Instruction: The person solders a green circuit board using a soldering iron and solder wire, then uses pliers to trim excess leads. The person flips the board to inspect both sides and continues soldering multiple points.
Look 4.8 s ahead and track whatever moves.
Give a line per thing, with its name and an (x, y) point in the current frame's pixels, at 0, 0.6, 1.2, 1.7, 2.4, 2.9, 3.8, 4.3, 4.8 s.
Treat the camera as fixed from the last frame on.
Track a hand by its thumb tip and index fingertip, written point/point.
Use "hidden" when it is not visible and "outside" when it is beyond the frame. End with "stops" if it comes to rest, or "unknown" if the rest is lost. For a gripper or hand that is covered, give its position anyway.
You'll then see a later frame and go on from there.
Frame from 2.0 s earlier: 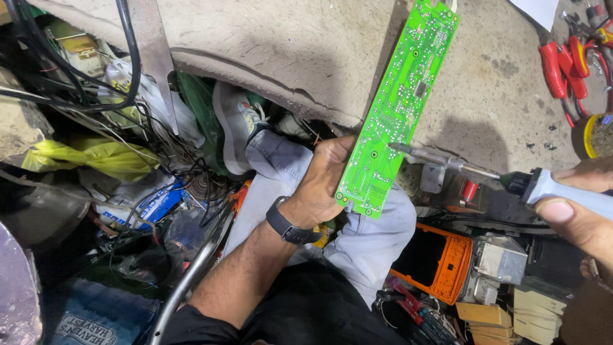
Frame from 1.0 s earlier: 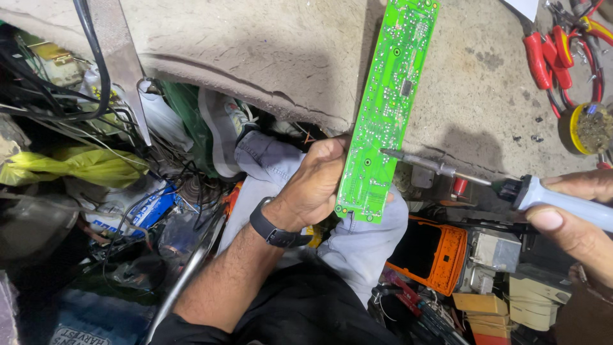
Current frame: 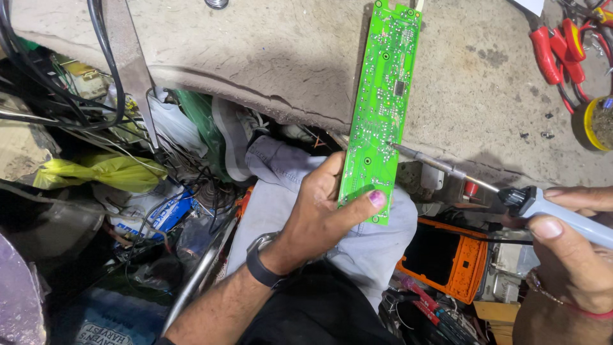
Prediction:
green and yellow circuit board: (381, 112) (385, 110) (388, 110) (463, 93) (427, 118) (424, 121) (401, 105) (391, 104) (391, 102)
grey-handled soldering iron: (522, 201) (505, 204) (503, 216) (612, 159) (578, 236) (568, 236) (492, 215) (471, 227) (469, 224)
left hand: (376, 196)/(379, 164) (371, 190)/(379, 171) (373, 191)/(379, 165) (358, 176)/(362, 144) (359, 173)/(370, 137) (362, 176)/(372, 141) (355, 163)/(366, 148) (356, 168)/(366, 156) (359, 168)/(368, 156)
right hand: (548, 228)/(554, 212) (523, 225)/(528, 210) (511, 242)/(516, 223) outside/(595, 256) (599, 275)/(572, 267) (580, 271)/(558, 263) (507, 233)/(525, 219) (476, 244)/(486, 227) (476, 237)/(498, 227)

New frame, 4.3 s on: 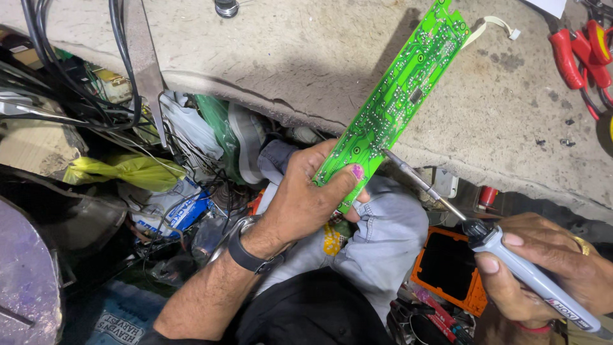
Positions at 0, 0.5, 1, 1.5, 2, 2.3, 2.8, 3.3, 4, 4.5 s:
green and yellow circuit board: (396, 106) (395, 105) (394, 105) (391, 106) (389, 106) (392, 105) (402, 101) (405, 96) (404, 96) (400, 95)
grey-handled soldering iron: (482, 235) (480, 232) (465, 247) (471, 243) (490, 236) (498, 229) (495, 232) (484, 230) (469, 231) (458, 238)
left hand: (359, 171)/(371, 159) (361, 171)/(373, 159) (365, 174)/(375, 159) stops
right hand: (487, 253)/(498, 235) (488, 245)/(511, 237) (461, 269)/(498, 258) (474, 260)/(505, 255) (510, 260)/(505, 265) (503, 262)/(519, 238) (508, 268)/(505, 249) (494, 242)/(517, 234) (474, 245)/(497, 238) (460, 247)/(484, 242)

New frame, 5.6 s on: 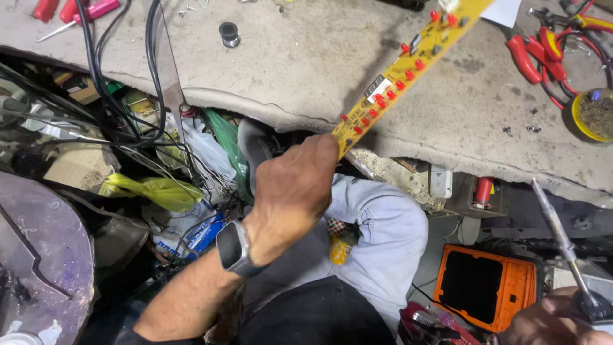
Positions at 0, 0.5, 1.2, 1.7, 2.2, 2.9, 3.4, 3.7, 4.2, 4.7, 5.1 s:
green and yellow circuit board: (402, 75) (376, 93) (382, 102) (382, 97) (380, 98) (383, 98) (381, 97) (380, 97) (378, 97) (377, 101) (372, 100)
grey-handled soldering iron: (589, 302) (540, 281) (456, 237) (444, 220) (446, 216) (457, 203) (457, 204) (462, 198) (460, 195) (477, 182) (471, 191)
left hand: (327, 160)/(327, 142) (343, 167)/(355, 154) (351, 168)/(360, 157) (353, 162)/(363, 151) (353, 163)/(365, 148) (352, 161)/(363, 153) (349, 157)/(362, 152) (348, 158)/(362, 153) (347, 158)/(363, 152) (358, 165)/(367, 155) (366, 181)/(367, 160)
right hand: (544, 277)/(541, 264) (554, 286)/(525, 277) (464, 250)/(485, 244) (450, 235)/(472, 228) (451, 228)/(471, 225) (464, 216)/(481, 206) (463, 217)/(485, 203) (473, 211)/(483, 200) (479, 207)/(482, 200) (514, 186)/(501, 210) (501, 201)/(487, 209)

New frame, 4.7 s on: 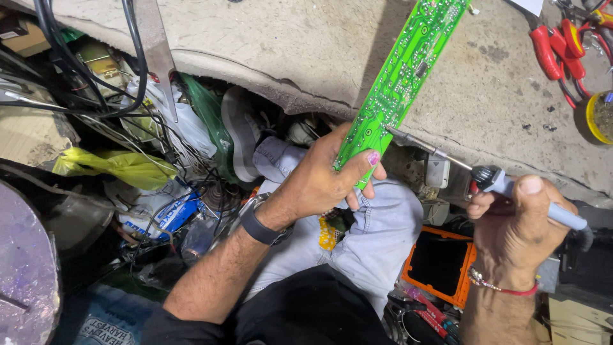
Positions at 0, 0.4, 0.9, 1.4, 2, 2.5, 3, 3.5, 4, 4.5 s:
green and yellow circuit board: (403, 84) (398, 83) (397, 85) (501, 115) (450, 100) (474, 114) (440, 123) (436, 125) (436, 125) (415, 126)
grey-handled soldering iron: (488, 179) (488, 189) (479, 202) (586, 286) (606, 234) outside (604, 237) (482, 97) (481, 99) outside
left hand: (375, 156)/(382, 144) (383, 173)/(382, 149) (380, 172)/(382, 146) (421, 205)/(417, 189) (407, 186)/(412, 171) (370, 165)/(382, 127) (366, 161)/(380, 122) (410, 202)/(407, 130) (399, 193)/(404, 139) (370, 175)/(379, 138)
right hand: (529, 186)/(509, 208) (522, 203)/(500, 208) (505, 212)/(500, 209) (583, 267)/(587, 261) (612, 302)/outside (602, 304)/(609, 304) (596, 274)/outside (429, 142)/(477, 112) (426, 145)/(474, 115) outside

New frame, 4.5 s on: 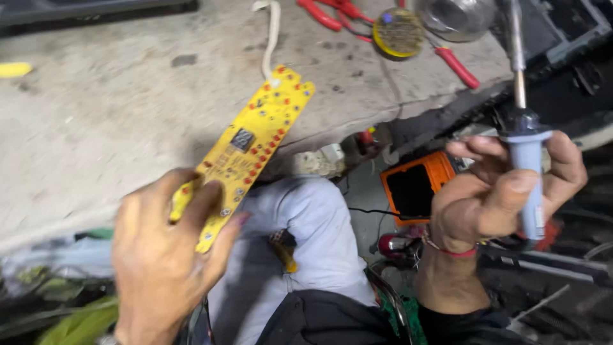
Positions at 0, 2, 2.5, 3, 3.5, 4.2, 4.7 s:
green and yellow circuit board: (243, 153) (170, 114) stops
grey-handled soldering iron: (524, 127) hidden (452, 116) stops
red and yellow cutting pliers: hidden hidden (370, 157) (354, 173) (358, 172) (367, 175) (374, 174)
tiny electronic component with wire leads: hidden hidden hidden (333, 129) (341, 131) (351, 134) (363, 137)
left hand: (234, 223)/(210, 192) (332, 50)/(338, 34) (316, 111)/(329, 99) (320, 127)/(329, 119) (330, 131)/(338, 121) (341, 133)/(348, 126) (353, 135)/(360, 130)

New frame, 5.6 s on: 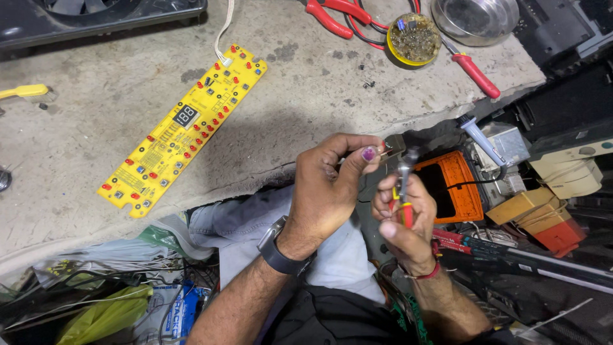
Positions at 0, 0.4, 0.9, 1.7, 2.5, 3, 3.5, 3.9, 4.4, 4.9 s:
green and yellow circuit board: (182, 131) (182, 131) (182, 131) (182, 131) (182, 131) (190, 124) (187, 121) (179, 124) (171, 125) (168, 128)
red and yellow cutting pliers: (402, 195) (419, 212) (397, 123) outside stops
tiny electronic component with wire leads: (383, 153) hidden hidden (308, 201) hidden hidden hidden (184, 115) (177, 126) (181, 129)
left hand: (369, 148)/(378, 142) (321, 184)/(327, 164) (278, 184)/(285, 171) (301, 198)/(308, 195) (254, 194)/(240, 175) (169, 208)/(90, 172) (170, 209)/(84, 163) (171, 210)/(84, 176) (178, 209)/(91, 182) (177, 212)/(89, 183)
right hand: (386, 225)/(385, 183) (418, 228)/(398, 195) unknown

